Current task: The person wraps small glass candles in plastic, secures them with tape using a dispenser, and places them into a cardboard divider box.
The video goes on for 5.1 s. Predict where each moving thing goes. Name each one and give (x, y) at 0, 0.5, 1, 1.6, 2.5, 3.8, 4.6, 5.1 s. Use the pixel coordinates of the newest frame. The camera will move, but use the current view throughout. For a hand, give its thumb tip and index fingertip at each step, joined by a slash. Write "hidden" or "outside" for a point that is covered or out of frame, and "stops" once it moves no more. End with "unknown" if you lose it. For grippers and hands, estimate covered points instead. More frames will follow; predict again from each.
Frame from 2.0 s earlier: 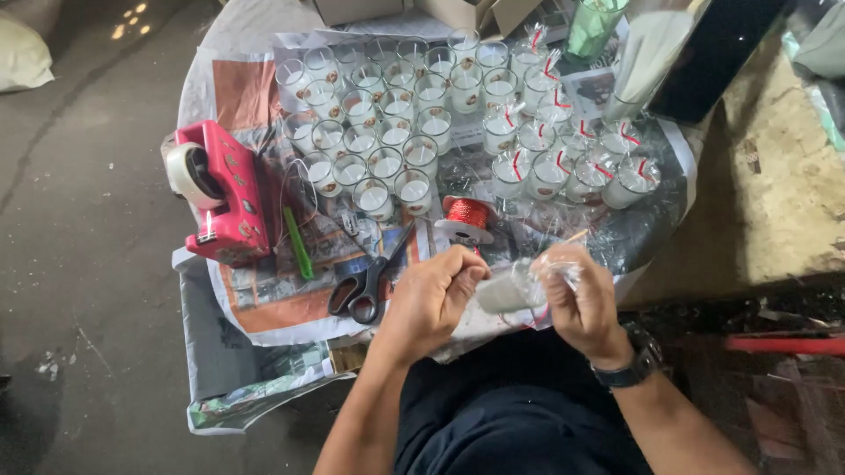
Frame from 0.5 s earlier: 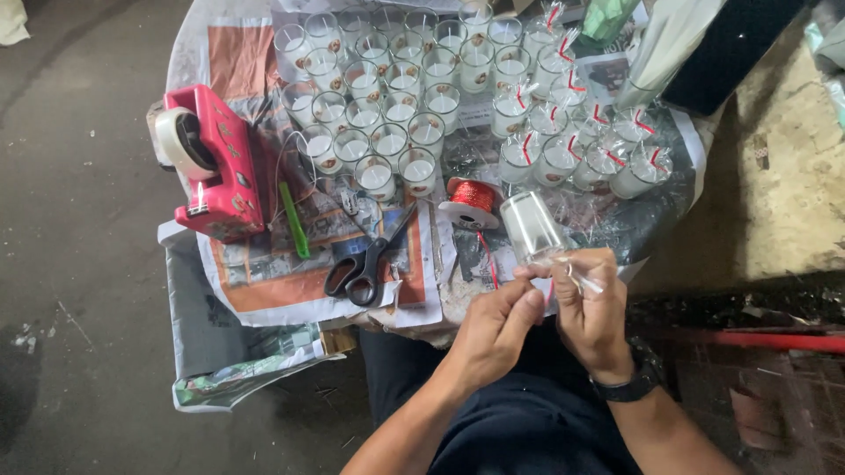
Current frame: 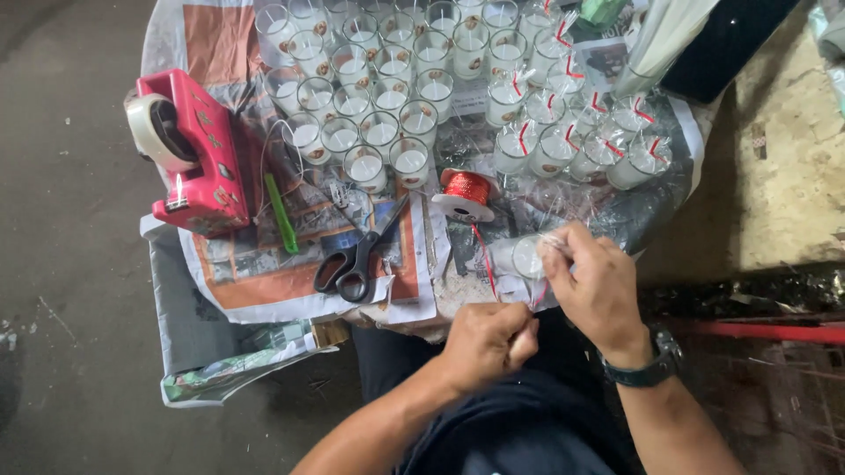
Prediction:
glass candle in clear plastic wrap: (520, 257) (507, 254) (507, 254) (512, 261) (523, 263) (523, 261) (512, 269) (511, 274)
left hand: (536, 323)/(516, 338) (508, 297)/(496, 312) (516, 293)/(505, 321) (498, 259)/(489, 233) (526, 237)/(526, 236) (525, 238)/(517, 237) (514, 240)/(508, 251) (515, 243)/(511, 255)
right hand: (549, 248)/(556, 250) (566, 253)/(567, 251) (514, 260)/(506, 253) (514, 245)/(509, 247) (524, 243)/(519, 245) (530, 236)/(525, 238) (520, 257)/(527, 264) (515, 255)/(523, 256)

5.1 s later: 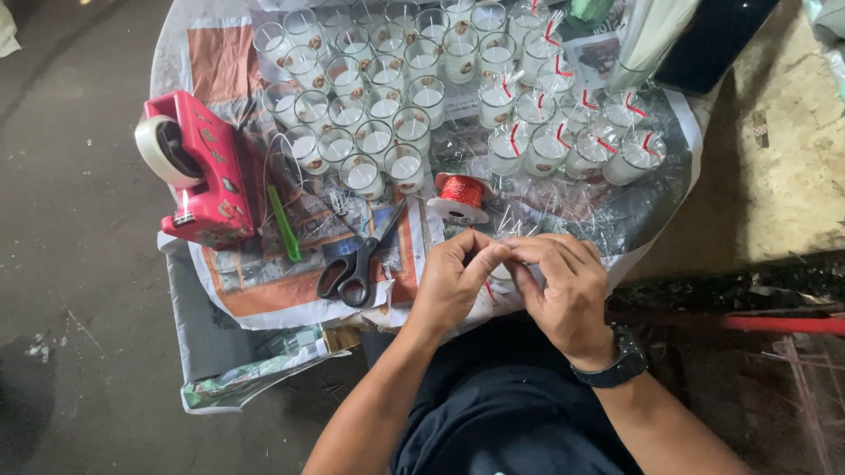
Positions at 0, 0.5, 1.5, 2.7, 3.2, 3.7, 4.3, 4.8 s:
left hand: (505, 244)/(503, 256) (507, 245)/(504, 259) (467, 229)/(444, 207) (491, 238)/(487, 242) (506, 259)/(505, 257) (502, 239)/(498, 231) (501, 253)/(504, 261) (503, 257)/(501, 255)
right hand: (504, 255)/(512, 256) (494, 257)/(508, 262) (566, 268)/(560, 260) (500, 259)/(498, 268) (495, 248)/(505, 261) (515, 250)/(505, 248) (527, 251)/(523, 248) (537, 253)/(532, 268)

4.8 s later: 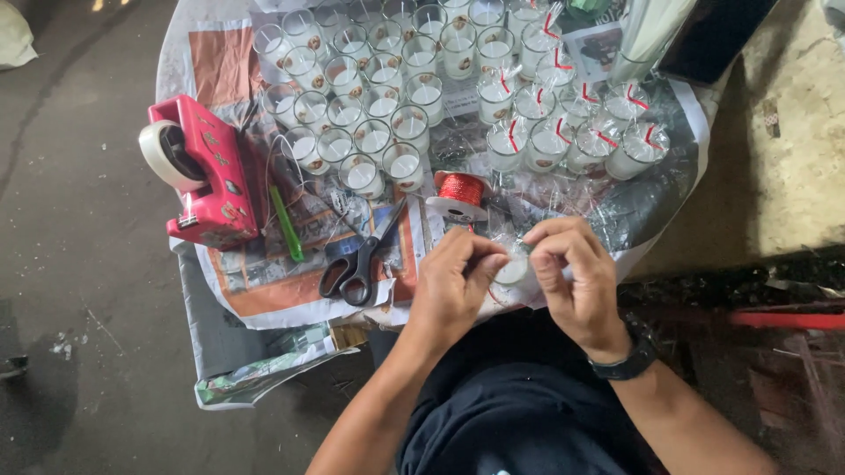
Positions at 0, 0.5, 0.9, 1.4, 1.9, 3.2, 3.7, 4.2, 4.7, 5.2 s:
black-handled scissors: (367, 252) (367, 252) (369, 250) (371, 276) (484, 350) (379, 267) (370, 262) stops
left hand: (504, 255)/(502, 253) (454, 242)/(443, 247) (366, 281)/(354, 257) (360, 317)/(370, 283) (488, 409)/(503, 367) (377, 309)/(364, 290) (519, 323)/(519, 301) (540, 321)/(533, 320) (491, 290)/(496, 291) (460, 230)/(463, 231)
right hand: (538, 251)/(534, 266) (537, 258)/(538, 281) (475, 279)/(476, 251) (482, 277)/(481, 275) (546, 243)/(541, 274) (572, 238)/(560, 221) (538, 307)/(544, 303) (565, 297)/(559, 292) (528, 285)/(542, 240) (549, 244)/(531, 203)

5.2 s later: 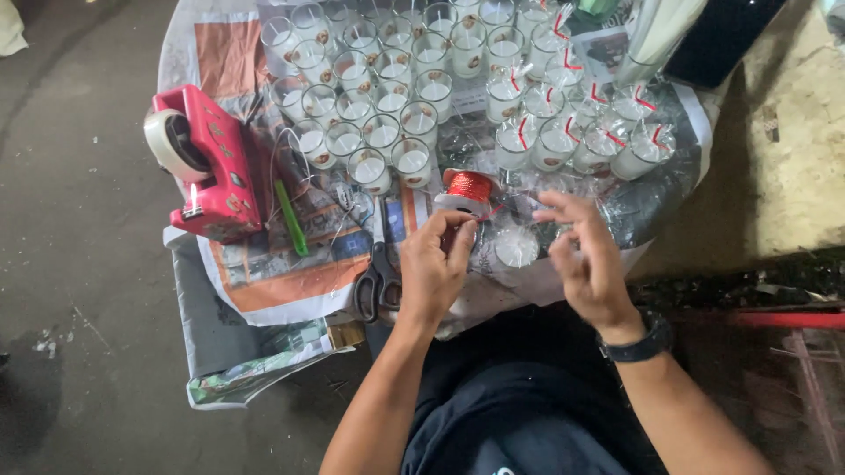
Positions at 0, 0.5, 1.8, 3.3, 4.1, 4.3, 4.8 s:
left hand: (470, 223)/(473, 224) (494, 229)/(498, 228) (520, 246)/(521, 248) (515, 227)/(520, 236) (507, 273)/(502, 269) (513, 277)/(498, 280) (532, 295)/(512, 301)
right hand: (561, 236)/(542, 196) (526, 219)/(523, 218) (524, 256)/(525, 242) (530, 238)/(529, 234) (527, 249)/(538, 212) (516, 232)/(521, 224) (509, 221)/(517, 234)

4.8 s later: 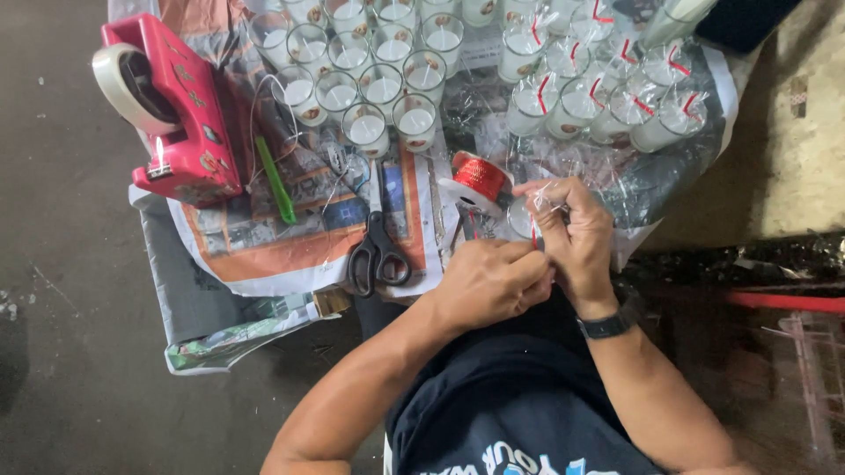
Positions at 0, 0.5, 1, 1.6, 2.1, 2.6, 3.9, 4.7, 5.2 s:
glass candle in clear plastic wrap: (527, 222) (523, 214) (526, 222) (545, 224) (546, 221) (544, 213) (543, 219) (558, 213) (536, 219)
black-handled scissors: (375, 224) (375, 224) (375, 224) (386, 231) (553, 331) (530, 309) (441, 260) (439, 217) (350, 205)
left hand: (548, 274)/(526, 280) (569, 246)/(556, 280) (588, 309)/(561, 314) (386, 273)/(375, 232) (542, 387)/(551, 353) (544, 364)/(536, 319) (422, 315)/(420, 251) (408, 264)/(426, 213) (383, 223)/(338, 194)
right hand: (529, 193)/(535, 207) (529, 201)/(528, 205) (530, 199)/(530, 209) (533, 249)/(558, 184) (560, 246)/(560, 228) (567, 230)/(560, 223) (537, 180)/(525, 169) (583, 211)/(575, 216) (525, 251)/(522, 195)

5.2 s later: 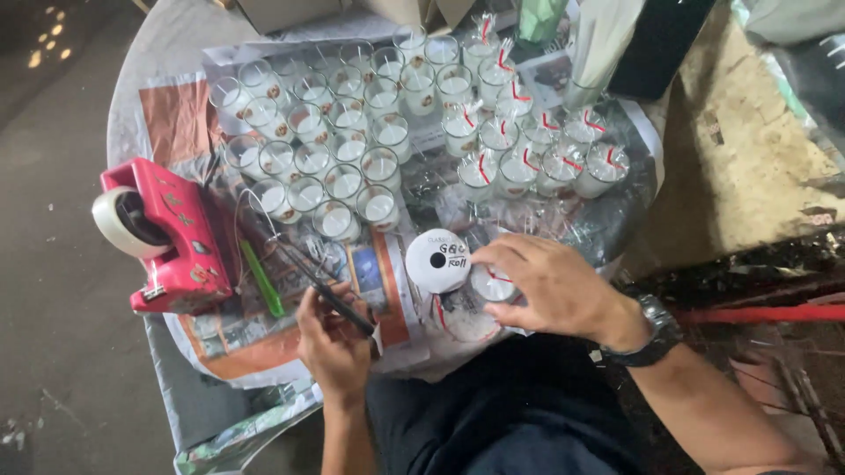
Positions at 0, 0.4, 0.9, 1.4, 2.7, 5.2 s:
glass candle in clear plastic wrap: (494, 280) outside (524, 40) (523, 52) (523, 52) hidden
black-handled scissors: (326, 293) (332, 295) (336, 290) (326, 292) (365, 295) (364, 292)
left hand: (359, 304)/(314, 285) (354, 314)/(320, 287) (363, 309)/(320, 284) (358, 306)/(311, 288) (343, 305)/(346, 297) (345, 311)/(347, 312)
right hand: (491, 310)/(476, 261) (535, 9)/outside (524, 44)/(525, 10) unknown

